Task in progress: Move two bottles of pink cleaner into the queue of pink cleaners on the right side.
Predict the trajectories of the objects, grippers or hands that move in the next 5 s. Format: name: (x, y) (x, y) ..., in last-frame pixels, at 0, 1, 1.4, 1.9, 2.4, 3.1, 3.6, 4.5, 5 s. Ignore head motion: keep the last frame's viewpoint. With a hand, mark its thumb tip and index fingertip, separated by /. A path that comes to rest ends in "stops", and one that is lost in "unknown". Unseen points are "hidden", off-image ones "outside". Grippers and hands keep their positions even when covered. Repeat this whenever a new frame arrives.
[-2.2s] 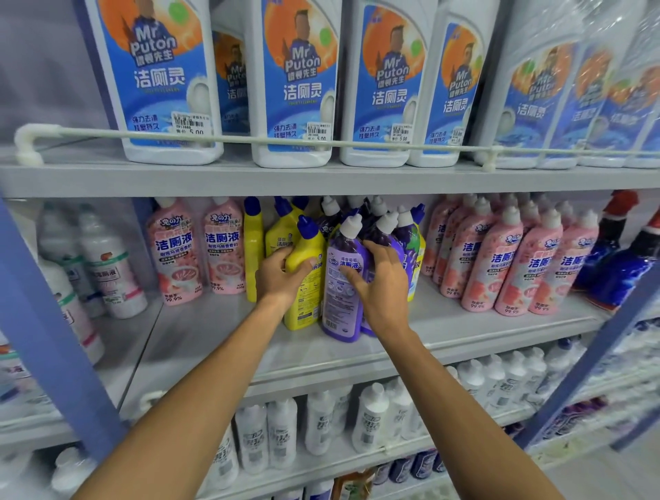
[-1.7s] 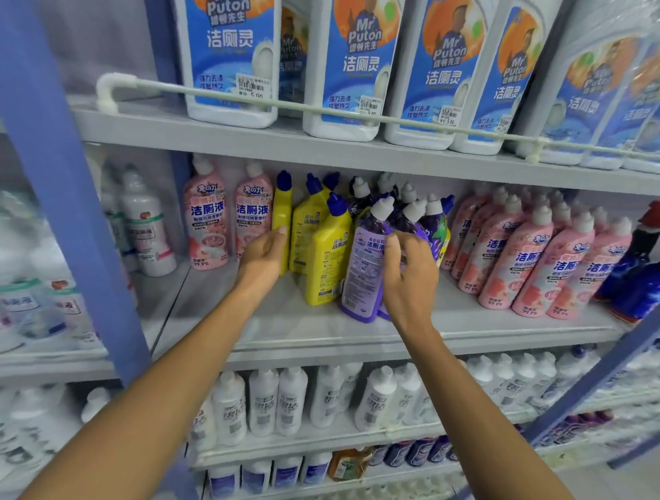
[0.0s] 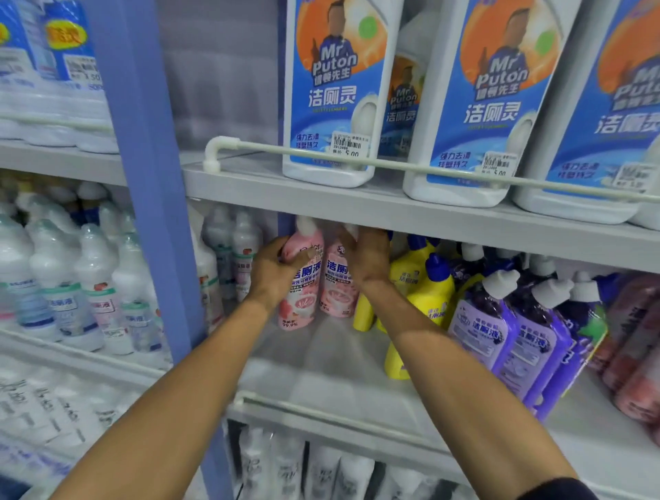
pink cleaner bottle: (300, 276) (396, 337) (625, 385) outside outside outside outside outside outside
pink cleaner bottle: (339, 276) (467, 350) outside outside outside outside outside outside outside
left hand: (315, 255)/(302, 251) (412, 332)/(396, 303) outside/(631, 345) outside outside outside outside outside outside
right hand: (342, 239)/(350, 242) (456, 346)/(484, 329) outside outside outside outside outside outside outside

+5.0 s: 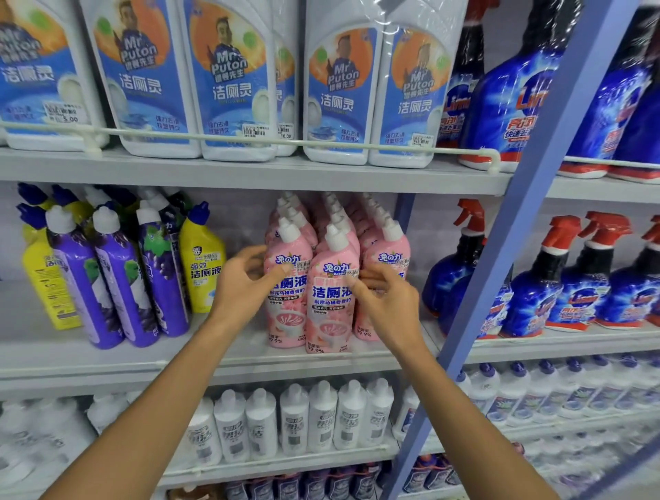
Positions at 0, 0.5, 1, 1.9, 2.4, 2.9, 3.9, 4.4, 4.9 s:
left hand: (289, 266)/(275, 251) (290, 239)/(283, 236) (286, 217)/(289, 215) (278, 219)/(283, 210) (275, 282)/(271, 254) (267, 278)/(262, 251) (276, 277)/(270, 250) (284, 229)/(277, 211) (282, 200)/(282, 201)
right hand: (348, 277)/(363, 264) (357, 246)/(365, 236) (384, 232)/(393, 228) (377, 237)/(391, 228) (378, 238)/(391, 230) (377, 260)/(394, 243) (379, 260)/(392, 246) (383, 229)/(387, 222) (389, 211)/(385, 214)

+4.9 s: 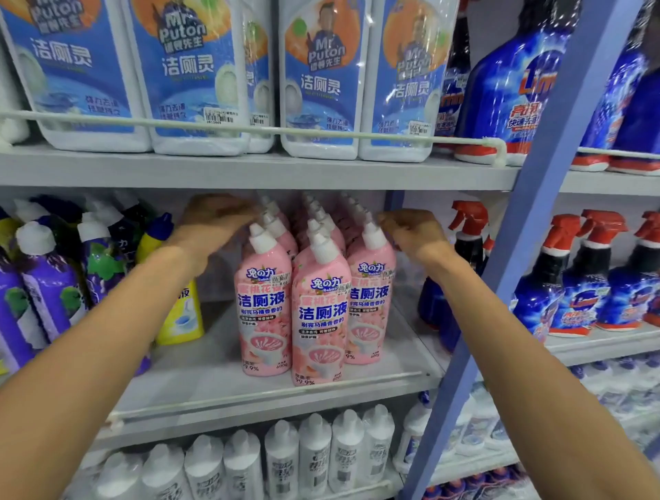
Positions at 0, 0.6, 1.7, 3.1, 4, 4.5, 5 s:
left hand: (258, 208)/(258, 209) (250, 206)/(250, 207) (261, 190)/(260, 198) (271, 197)/(272, 202) (258, 207)/(262, 209) (204, 199)/(228, 219) (156, 304)/(199, 305)
right hand: (380, 216)/(376, 220) (377, 198)/(382, 213) (364, 187)/(364, 195) (342, 191)/(348, 199) (351, 195)/(354, 200) (402, 201)/(381, 226) (436, 307)/(414, 297)

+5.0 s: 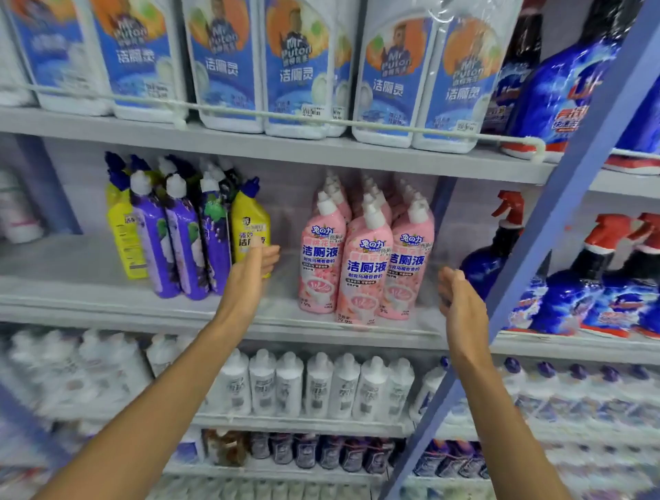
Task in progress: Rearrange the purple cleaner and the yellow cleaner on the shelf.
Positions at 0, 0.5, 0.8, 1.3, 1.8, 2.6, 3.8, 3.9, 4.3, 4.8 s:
purple cleaner bottle: (155, 239) (155, 239) (155, 239) (150, 237) (155, 238) (177, 241) (200, 242) stops
purple cleaner bottle: (187, 240) (187, 240) (187, 240) (178, 238) (177, 237) (189, 236) (203, 239) (197, 239) (153, 226) (153, 226)
purple bottle with grape label: (216, 235) (216, 235) (216, 235) (208, 236) (212, 240) (229, 239) (257, 247) (252, 246) (256, 240) (256, 240)
yellow cleaner bottle: hidden hidden hidden hidden hidden (115, 201) (115, 201) (115, 201) (115, 201) (165, 227)
left hand: (253, 238)/(278, 246) (116, 240)/(162, 248) (37, 200)/(91, 215) (159, 210)/(142, 196) (160, 211)/(144, 194) (177, 212)/(172, 192) (187, 206)/(192, 198) (170, 200)/(188, 198) (48, 161)/(90, 173) (133, 221)/(128, 211)
right hand: (459, 273)/(445, 266) (342, 255)/(324, 250) (228, 197)/(219, 214) (199, 196)/(211, 205) (207, 202)/(220, 199) (212, 199)/(237, 198) (247, 206)/(260, 212) (246, 207)/(253, 215) (134, 151)/(139, 165) (163, 192)/(184, 188)

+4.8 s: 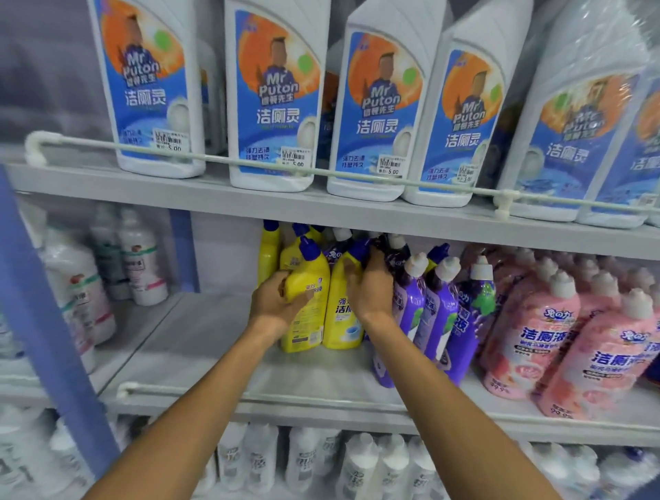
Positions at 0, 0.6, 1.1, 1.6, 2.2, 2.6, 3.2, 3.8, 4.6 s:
purple cleaner bottle: (404, 314) (404, 314) (404, 314) (404, 314) (404, 314) (404, 314) (404, 314) (396, 321) (308, 313)
dark purple cleaner bottle: (340, 247) (340, 247) (340, 247) (340, 247) (340, 247) (340, 247) (340, 247) (334, 284) (238, 312)
yellow cleaner bottle: (305, 297) (181, 296) (183, 291) (187, 272) stops
yellow cleaner bottle: (344, 299) (265, 303) (253, 295) (229, 275) (228, 272) (225, 273) (226, 267) stops
left hand: (316, 294)/(301, 280) (195, 292)/(170, 285) (192, 309)/(174, 301) (196, 290)/(176, 288) (200, 287)/(178, 289) (181, 273)/(180, 282) (250, 232)/(267, 246) (356, 258)/(346, 245) (252, 310)/(241, 281)
right hand: (347, 261)/(362, 255) (258, 260)/(275, 256) (234, 312)/(262, 302) (210, 287)/(242, 283) (214, 287)/(239, 286) (233, 270)/(237, 286) (373, 231)/(350, 231) (402, 264)/(413, 258) (295, 256)/(313, 246)

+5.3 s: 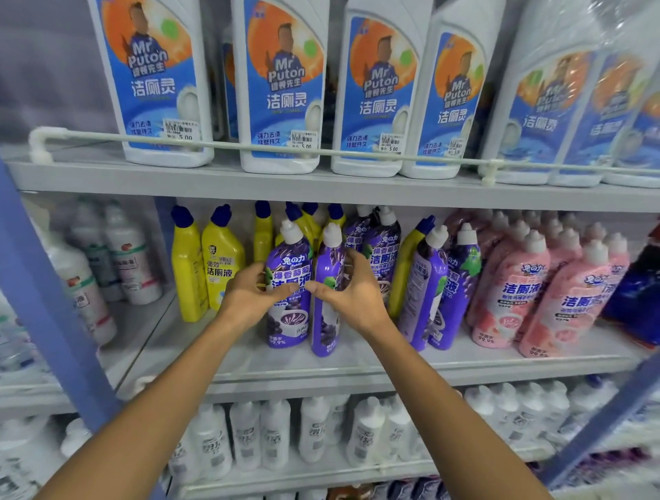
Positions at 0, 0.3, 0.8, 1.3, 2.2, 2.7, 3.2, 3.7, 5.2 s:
purple cleaner bottle: (327, 292) (326, 285) (324, 271) (324, 256) stops
purple cleaner bottle: (424, 289) (424, 289) (424, 289) (424, 289) (468, 285) (399, 282) (365, 273) (360, 273) (347, 245)
purple bottle with grape label: (455, 289) (455, 289) (455, 289) (455, 289) (465, 289) (410, 281) (382, 273) (384, 260) (384, 260)
dark purple cleaner bottle: (289, 288) (290, 284) (284, 269) stops
yellow cleaner bottle: (406, 265) (406, 265) (406, 265) (406, 265) (406, 265) (406, 265) (406, 265) (420, 270) (357, 312)
left hand: (296, 289)/(282, 271) (290, 303)/(279, 283) (273, 274)/(273, 282) (240, 285)/(257, 289) (446, 283)/(425, 259) (379, 280)/(367, 254) (357, 267)/(338, 251) (358, 268)/(340, 253) (356, 288)/(348, 276)
right hand: (308, 288)/(340, 256) (310, 305)/(337, 273) (328, 267)/(337, 266) (434, 288)/(408, 289) (468, 265)/(450, 265) (404, 259)/(395, 269) (370, 256)/(367, 256) (417, 262)/(418, 262) (360, 307)/(362, 299)

